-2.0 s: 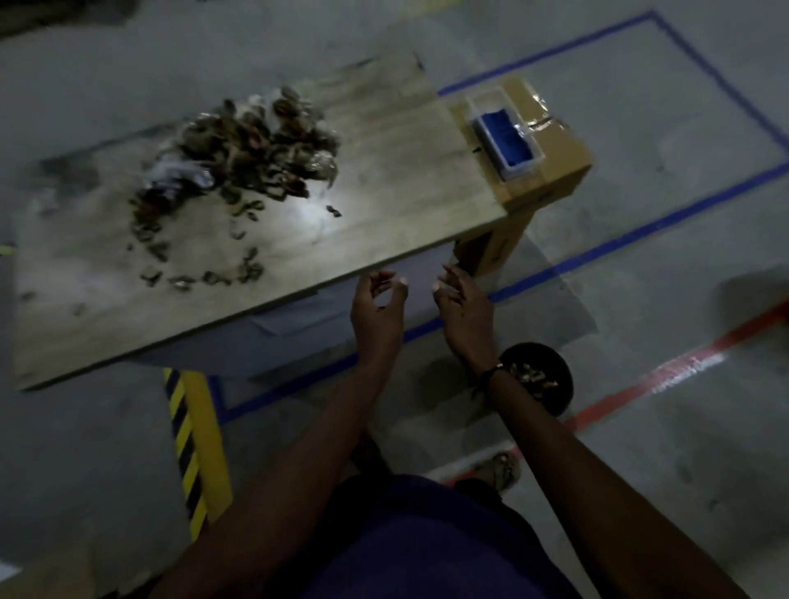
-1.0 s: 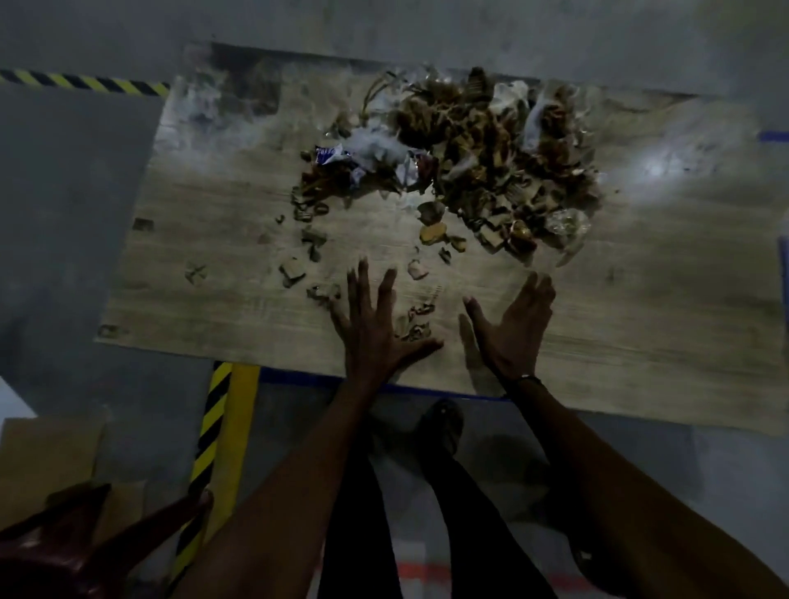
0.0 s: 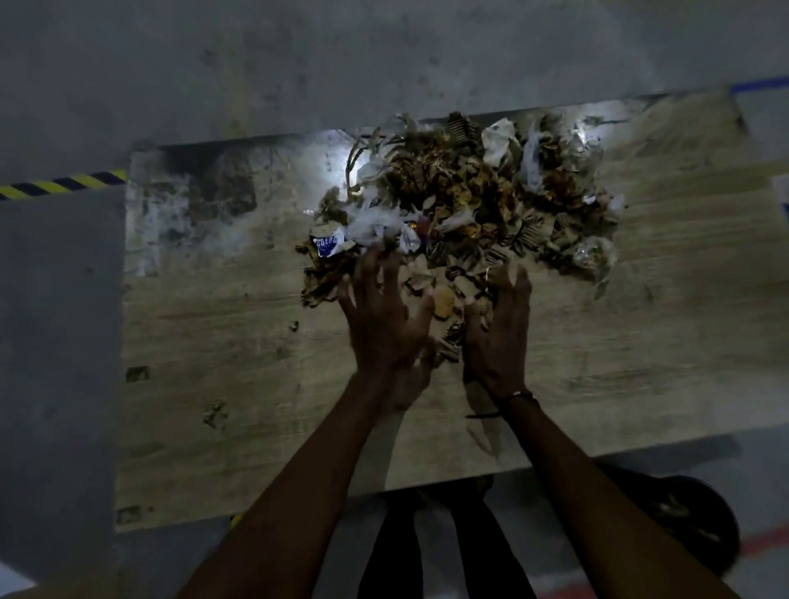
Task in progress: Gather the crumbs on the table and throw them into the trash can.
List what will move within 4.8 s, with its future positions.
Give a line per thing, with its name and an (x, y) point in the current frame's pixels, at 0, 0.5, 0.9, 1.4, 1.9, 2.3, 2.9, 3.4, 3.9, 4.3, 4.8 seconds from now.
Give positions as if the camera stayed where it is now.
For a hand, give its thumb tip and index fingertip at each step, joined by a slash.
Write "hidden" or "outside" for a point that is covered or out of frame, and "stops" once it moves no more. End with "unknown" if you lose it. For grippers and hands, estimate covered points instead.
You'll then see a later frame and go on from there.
bunch of plastic wrappers and crumbs: (376, 241) (421, 282) (425, 291) (448, 274) (479, 277) (557, 253) outside outside hidden outside outside
left hand: (428, 288)/(392, 247) (414, 282)/(395, 251) (411, 283)/(395, 254) (445, 280)/(438, 264) (484, 291)/(472, 275) (566, 276)/(558, 249) outside/(781, 159) outside unknown
right hand: (472, 298)/(503, 264) (472, 298)/(489, 268) (470, 270)/(482, 243) (459, 277)/(456, 261) (497, 300)/(495, 271) (604, 284)/(592, 244) outside outside outside outside outside

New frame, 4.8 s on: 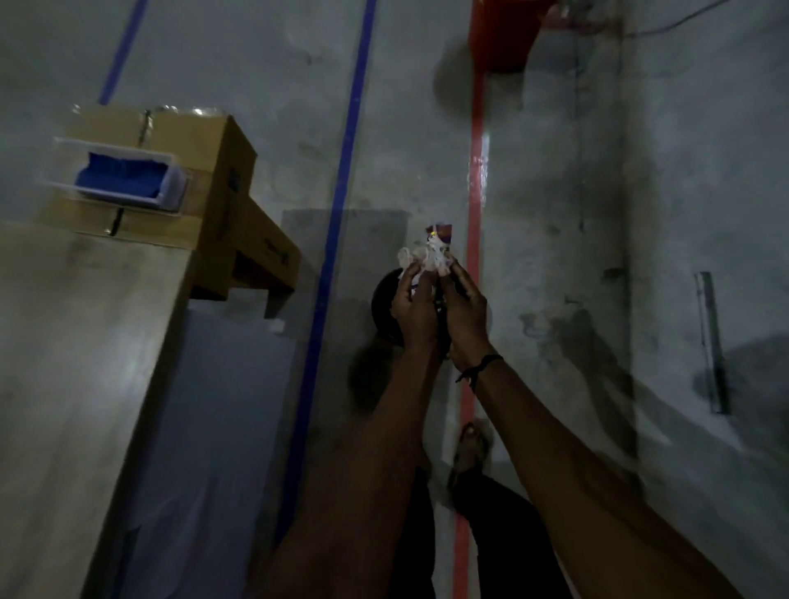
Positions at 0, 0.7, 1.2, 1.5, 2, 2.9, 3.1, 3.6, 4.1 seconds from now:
bunch of plastic wrappers and crumbs: (429, 257) (407, 279) (409, 298) (413, 298) (391, 311) hidden hidden hidden hidden
left hand: (429, 275)/(427, 265) (409, 281)/(403, 279) (404, 300)/(400, 295) (411, 305)/(399, 301) (369, 305)/(358, 304) outside outside outside outside
right hand: (440, 277)/(443, 260) (413, 282)/(410, 277) (421, 289)/(417, 286) (426, 286)/(421, 283) (388, 285)/(380, 276) outside outside outside outside

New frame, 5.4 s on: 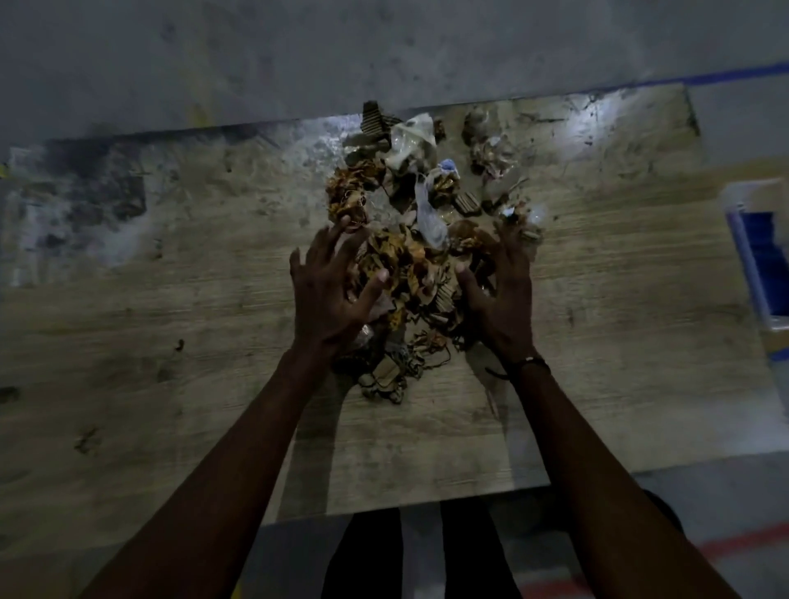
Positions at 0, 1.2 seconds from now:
bunch of brown cardboard scraps: (414, 282) (438, 283)
left hand: (384, 267)/(367, 226) (432, 268)/(427, 243)
right hand: (459, 263)/(478, 228) (457, 267)/(451, 253)

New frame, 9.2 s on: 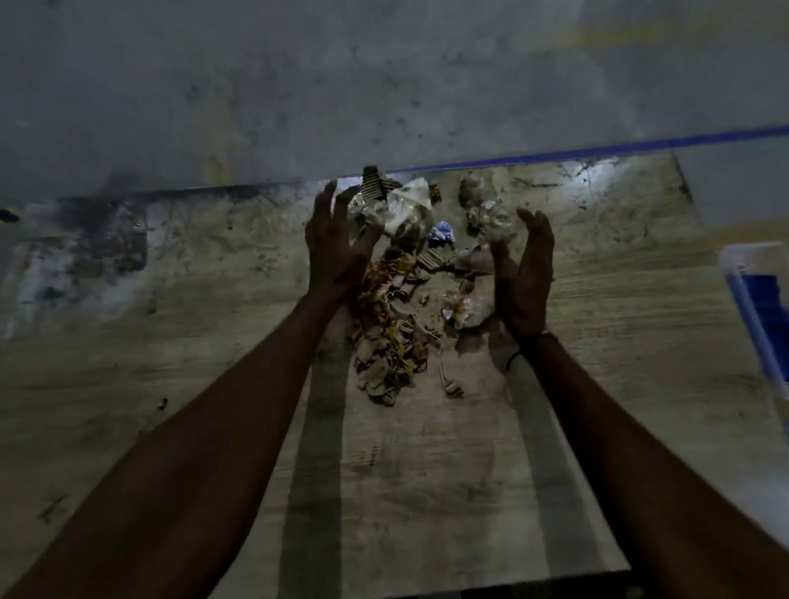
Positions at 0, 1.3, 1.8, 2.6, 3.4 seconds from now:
bunch of white paper and mixed scraps: (413, 241) (431, 287) (427, 288) (430, 303) (446, 334)
left hand: (379, 219)/(355, 192) (392, 286)/(370, 251) (404, 241)/(411, 227) (407, 290)/(396, 263) (430, 306)/(432, 295)
right hand: (496, 232)/(519, 215) (466, 243)/(456, 229) (431, 224)/(424, 207) (455, 274)/(451, 256) (461, 311)/(456, 291)

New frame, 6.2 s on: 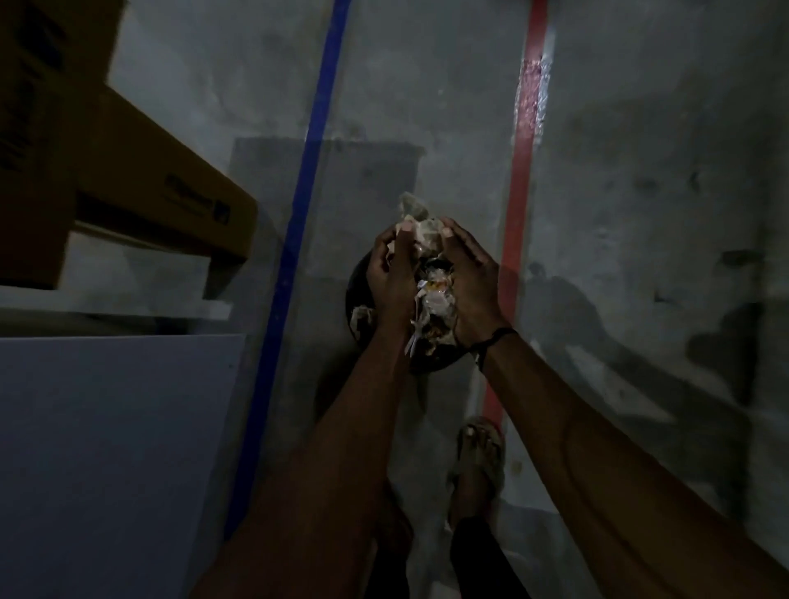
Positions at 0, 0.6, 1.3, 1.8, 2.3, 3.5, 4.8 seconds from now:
bunch of white paper and mixed scraps: (429, 262) (424, 286) (430, 295) stops
small tan crumb: hidden (517, 469) (517, 469) (517, 469) (517, 469) (517, 469) (504, 458)
right hand: (441, 237)/(438, 222) (442, 276)/(437, 263) (460, 300)/(455, 275) (475, 414)/(481, 388) (483, 526)/(486, 497) (522, 545)/(531, 535) (507, 458)/(505, 458)

